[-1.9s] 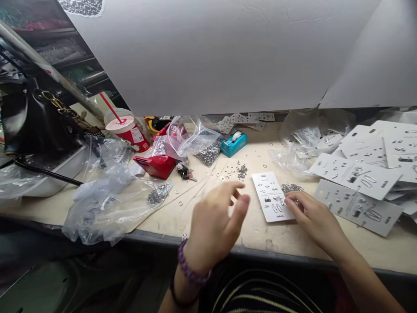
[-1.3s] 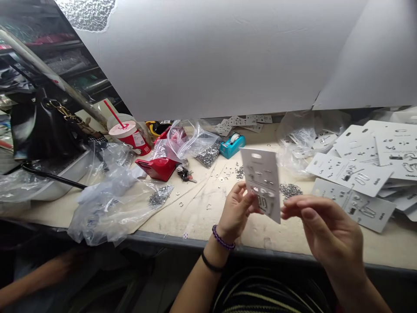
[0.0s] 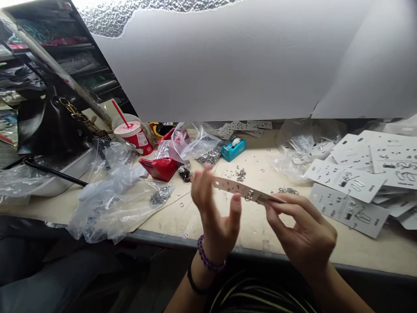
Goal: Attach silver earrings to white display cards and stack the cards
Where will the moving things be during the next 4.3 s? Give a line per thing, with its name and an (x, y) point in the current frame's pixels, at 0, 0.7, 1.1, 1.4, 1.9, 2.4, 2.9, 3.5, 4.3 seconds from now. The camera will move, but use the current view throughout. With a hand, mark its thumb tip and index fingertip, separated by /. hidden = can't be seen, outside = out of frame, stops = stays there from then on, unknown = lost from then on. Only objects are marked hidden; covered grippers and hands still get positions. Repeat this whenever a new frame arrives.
white earring display card: (246, 190) (247, 239) (252, 246) (254, 246) (258, 240) (271, 239) (281, 249) (256, 206) (252, 199)
left hand: (237, 195)/(215, 174) (234, 208)/(236, 215) (237, 209)/(238, 216) (239, 208)/(241, 217) (246, 206)/(247, 213) (259, 217)/(256, 219) (281, 235)/(269, 233) (248, 194)/(240, 183) (235, 199)/(243, 184)
right hand: (271, 205)/(271, 207) (266, 216)/(262, 216) (251, 216)/(245, 219) (254, 215)/(249, 218) (254, 216)/(252, 216) (262, 217)/(262, 220) (267, 228)/(273, 237) (278, 207)/(271, 200) (260, 204)/(262, 196)

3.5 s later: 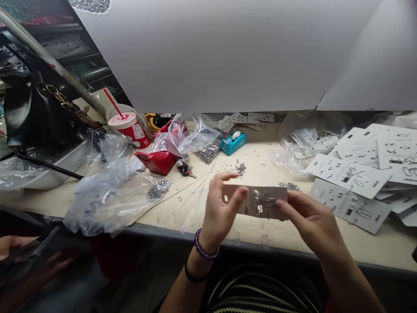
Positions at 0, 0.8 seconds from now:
left hand: (247, 190)/(239, 178) (233, 195)/(242, 180)
right hand: (278, 203)/(271, 196) (259, 200)/(261, 191)

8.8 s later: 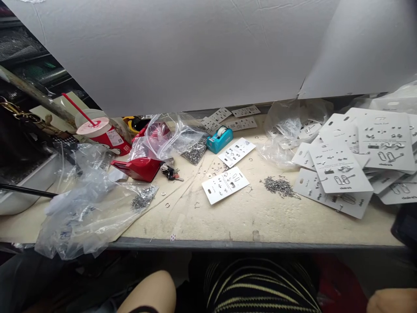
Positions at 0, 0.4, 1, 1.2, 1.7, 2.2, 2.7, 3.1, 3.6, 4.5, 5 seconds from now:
white earring display card: (225, 184) (225, 184) (227, 186) (233, 187) (243, 163) (228, 162) (234, 165) (237, 164) (235, 165) (206, 159) (213, 161)

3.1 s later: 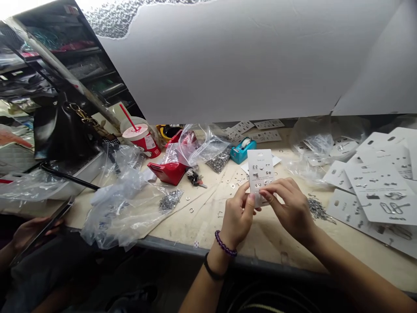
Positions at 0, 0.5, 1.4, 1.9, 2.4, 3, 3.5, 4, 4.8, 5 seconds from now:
white earring display card: (262, 177) (259, 178) (232, 169) (238, 171) (236, 172) (241, 168) (256, 169) (252, 174) (234, 170) (220, 166)
left hand: (254, 195)/(255, 182) (246, 191)/(248, 185) (223, 181)/(222, 176) (228, 182)/(229, 178) (233, 184)/(229, 180) (238, 188)/(234, 178) (247, 195)/(245, 178) (246, 191)/(244, 180) (230, 184)/(226, 174) (223, 184)/(224, 176)
right hand: (264, 193)/(263, 194) (271, 193)/(270, 185) (257, 191)/(257, 195) (252, 191)/(249, 192) (247, 197)/(245, 202) (279, 194)/(274, 190) (258, 196)/(256, 198) (262, 196)/(265, 202) (261, 179)/(258, 181) (259, 187)/(259, 193)

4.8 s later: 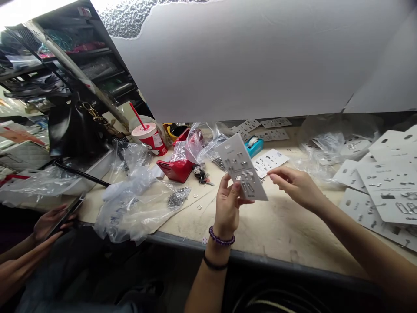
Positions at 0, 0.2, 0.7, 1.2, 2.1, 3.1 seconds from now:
white earring display card: (242, 168) (227, 164) (244, 176) (259, 188) (301, 226) (265, 175)
left hand: (240, 181)/(235, 171) (232, 181)/(233, 173) (247, 193)/(254, 185) (259, 196)/(260, 196) (285, 223)/(280, 217) (260, 188)/(254, 186)
right hand: (270, 177)/(266, 179) (267, 184)/(266, 191) (265, 184)/(265, 189) (268, 202)/(268, 208) (288, 233)/(296, 235) (299, 193)/(298, 197)

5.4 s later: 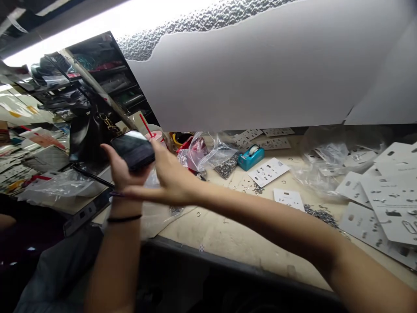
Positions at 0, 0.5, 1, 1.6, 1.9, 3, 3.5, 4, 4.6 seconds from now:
white earring display card: (289, 201) (289, 201) (289, 201) (298, 201) (284, 196) (243, 173) (250, 177) (254, 179) (246, 182)
smartphone with black screen and white edge: (133, 151) (141, 175) (146, 194) (146, 194) hidden hidden hidden hidden hidden
right hand: (126, 198)/(139, 139) (295, 257)/(272, 214) (303, 229)/(315, 243) (303, 221)/(307, 222) (291, 217)/(295, 216) (299, 225)/(300, 228) (268, 194)/(267, 197) (267, 195)/(267, 198) (263, 205)/(258, 200)

